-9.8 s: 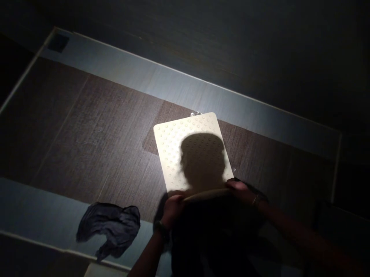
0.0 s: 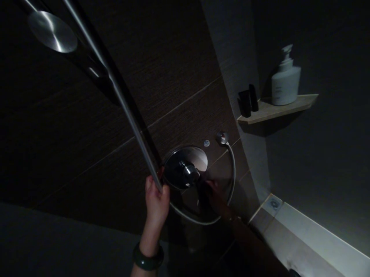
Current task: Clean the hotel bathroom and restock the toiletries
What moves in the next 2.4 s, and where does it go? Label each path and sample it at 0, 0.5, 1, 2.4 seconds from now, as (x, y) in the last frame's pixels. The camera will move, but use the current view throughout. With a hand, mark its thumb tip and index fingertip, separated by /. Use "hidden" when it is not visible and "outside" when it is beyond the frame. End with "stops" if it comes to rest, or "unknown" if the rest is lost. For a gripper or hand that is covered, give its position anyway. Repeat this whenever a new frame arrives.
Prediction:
dark cleaning cloth: (205, 197) (202, 192) (175, 199) (211, 210)
right hand: (210, 185)/(206, 181) (206, 190)/(206, 177) (182, 198)/(173, 184) (213, 197)/(209, 195)

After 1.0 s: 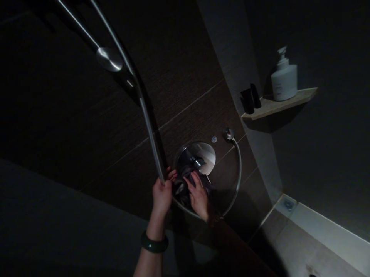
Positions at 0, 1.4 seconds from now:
dark cleaning cloth: (186, 189) (220, 199)
right hand: (193, 188)/(184, 175) (221, 188)/(217, 186)

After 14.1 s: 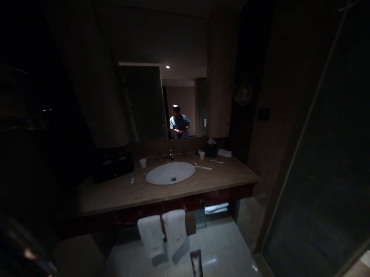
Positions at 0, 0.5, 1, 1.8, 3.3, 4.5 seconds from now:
white comb: (203, 167) (203, 167) (203, 167) (193, 152) (190, 158) (204, 160)
white toothbrush: (217, 162) (217, 162) (217, 162) (210, 166) (198, 162) (208, 160)
white paper cup: (202, 155) (202, 155) (202, 155) (202, 155) (220, 166) (210, 164)
crumpled white wrapper: hidden (198, 151) (198, 151) (198, 151) (193, 158) hidden

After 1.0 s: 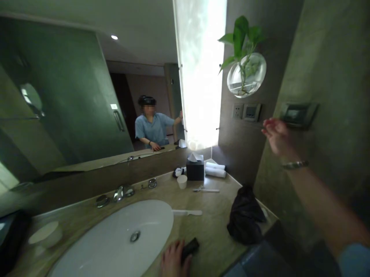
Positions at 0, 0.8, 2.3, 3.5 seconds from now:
dark toiletry tube: (190, 249) hidden (198, 251) hidden
white comb: (188, 212) (168, 179) (165, 190) (189, 197)
white toothbrush: (207, 190) (199, 197) (178, 193) (195, 192)
white paper cup: (182, 182) (182, 182) (216, 202) (199, 203)
crumpled white wrapper: (178, 172) (178, 172) (170, 188) hidden
left hand: (182, 256)/(184, 240) (169, 184)/(168, 182) (174, 190)/(172, 186) (192, 197)/(191, 199)
right hand: (266, 124)/(263, 120) (202, 194)/(197, 197) (207, 191)/(206, 193) (198, 213)/(193, 200)

